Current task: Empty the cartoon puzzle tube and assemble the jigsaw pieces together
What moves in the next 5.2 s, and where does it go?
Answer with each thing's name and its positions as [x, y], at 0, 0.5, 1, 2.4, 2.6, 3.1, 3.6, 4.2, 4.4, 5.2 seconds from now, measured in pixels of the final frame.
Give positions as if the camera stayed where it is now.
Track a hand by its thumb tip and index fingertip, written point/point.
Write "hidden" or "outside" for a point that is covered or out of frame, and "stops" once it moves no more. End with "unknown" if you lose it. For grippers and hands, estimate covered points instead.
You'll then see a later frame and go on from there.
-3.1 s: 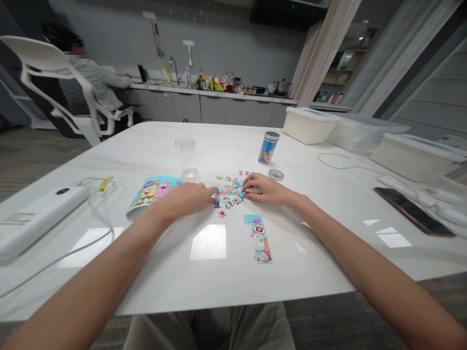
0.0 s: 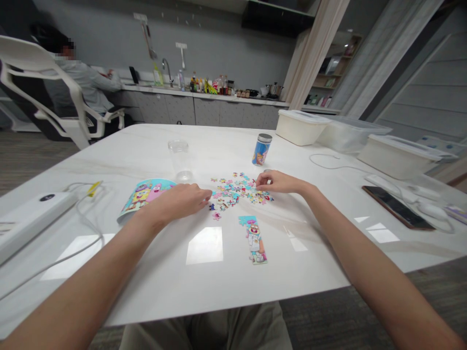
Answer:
left hand: [204, 200]/[201, 204] [206, 199]/[201, 203] [204, 201]/[201, 203] [213, 208]/[212, 206] [217, 209]/[215, 204] [220, 212]/[219, 207] [220, 213]/[221, 211] [217, 209]/[217, 207] [218, 209]/[218, 208] [207, 200]/[202, 199]
right hand: [256, 188]/[257, 189] [258, 196]/[257, 192] [256, 201]/[254, 193] [250, 194]/[248, 192] [248, 195]/[248, 192] [248, 191]/[249, 192] [246, 198]/[248, 192] [251, 192]/[252, 190] [253, 190]/[251, 190] [259, 183]/[256, 185]

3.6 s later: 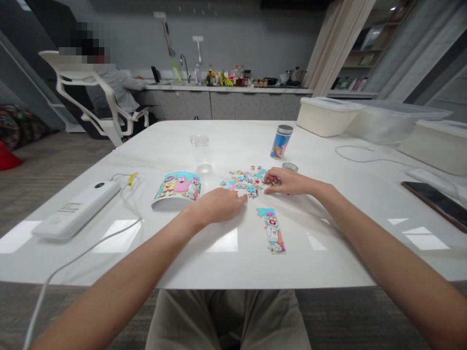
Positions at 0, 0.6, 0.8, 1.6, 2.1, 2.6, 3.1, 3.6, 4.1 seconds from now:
pink jigsaw piece: [235, 206] [235, 206] [235, 206] [235, 206] [232, 208] [234, 211] [249, 222] stops
left hand: [239, 204]/[239, 202] [235, 200]/[235, 198] [237, 200]/[236, 199] [226, 191]/[221, 191] [233, 209]/[231, 208] [235, 214]/[234, 210] [254, 230]/[250, 222] [252, 236]/[247, 226] [228, 212]/[237, 206]
right hand: [264, 191]/[266, 185] [270, 185]/[270, 183] [271, 183]/[269, 183] [277, 177]/[274, 178] [277, 177]/[273, 179] [276, 177]/[273, 179] [275, 177]/[273, 179] [277, 175]/[274, 175] [273, 178]/[268, 180]

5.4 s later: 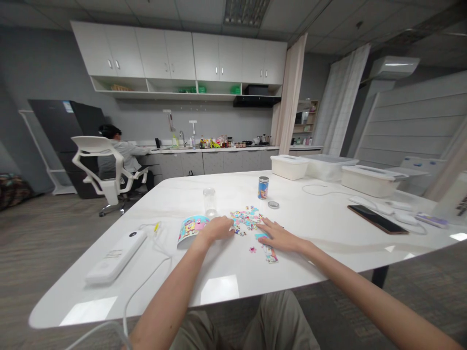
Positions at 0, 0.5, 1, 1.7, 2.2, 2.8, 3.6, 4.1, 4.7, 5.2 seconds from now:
left hand: [231, 230]/[230, 228] [253, 251]/[246, 233] [242, 229]/[239, 226] [237, 228]/[233, 225] [240, 233]/[236, 232] [239, 232]/[238, 230] [240, 232]/[239, 231] [238, 232]/[237, 230] [242, 232]/[239, 230] [237, 231]/[238, 232]
right hand: [257, 240]/[256, 225] [251, 215]/[248, 215] [255, 211]/[250, 209] [270, 224]/[268, 221] [269, 224]/[266, 223] [264, 222]/[260, 221] [264, 223]/[255, 224] [260, 222]/[256, 221] [259, 222]/[253, 224] [258, 220]/[255, 221]

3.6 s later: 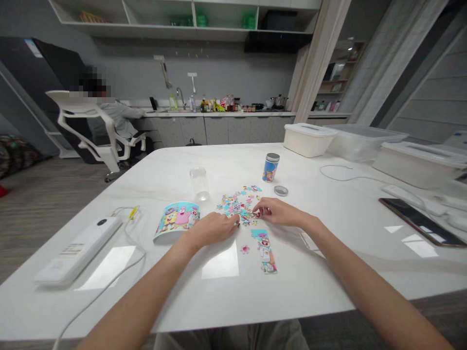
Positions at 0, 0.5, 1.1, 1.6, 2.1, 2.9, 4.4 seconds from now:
left hand: [234, 226]/[234, 223] [231, 225]/[232, 221] [236, 226]/[234, 221] [231, 224]/[232, 223] [233, 225]/[232, 222] [240, 229]/[241, 221] [247, 212]/[242, 219]
right hand: [266, 215]/[255, 216] [261, 214]/[256, 212] [260, 214]/[251, 217] [259, 212]/[255, 213] [259, 212]/[254, 213] [255, 214]/[250, 216] [245, 217]/[244, 219]

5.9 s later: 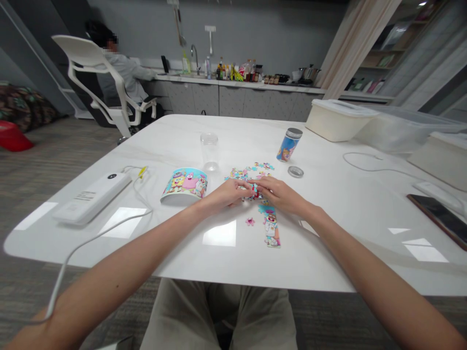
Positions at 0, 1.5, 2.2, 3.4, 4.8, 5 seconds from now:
red and teal jigsaw piece: [254, 191] [253, 191] [249, 208] stops
left hand: [257, 193]/[251, 196] [252, 192]/[249, 195] [246, 210]/[242, 209] [241, 210]/[231, 185] [247, 204]/[252, 200] [245, 202]/[246, 197]
right hand: [258, 187]/[244, 185] [257, 196]/[250, 191] [254, 208]/[251, 207] [266, 183]/[263, 176] [258, 192]/[250, 186] [258, 192]/[251, 188]

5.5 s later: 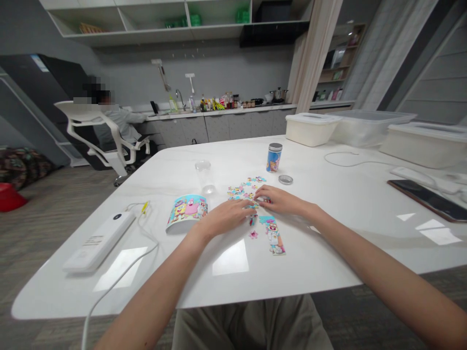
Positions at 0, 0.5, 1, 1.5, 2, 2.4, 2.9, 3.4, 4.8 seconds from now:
light blue jigsaw piece: hidden hidden hidden hidden hidden hidden [255, 197] [252, 202] [259, 219]
left hand: [245, 217]/[254, 216] [244, 217]/[246, 222] [234, 210]/[235, 211] [233, 207]/[236, 208] [240, 212]/[249, 213] [239, 209]/[244, 207] [245, 218]/[245, 223] [251, 205]/[251, 207] [253, 219]/[254, 219]
right hand: [259, 204]/[253, 202] [266, 201]/[261, 200] [273, 194]/[271, 195] [257, 189]/[252, 186] [250, 187]/[249, 187] [255, 192]/[251, 189] [255, 199]/[259, 195] [254, 204]/[256, 200] [269, 227]/[266, 222]

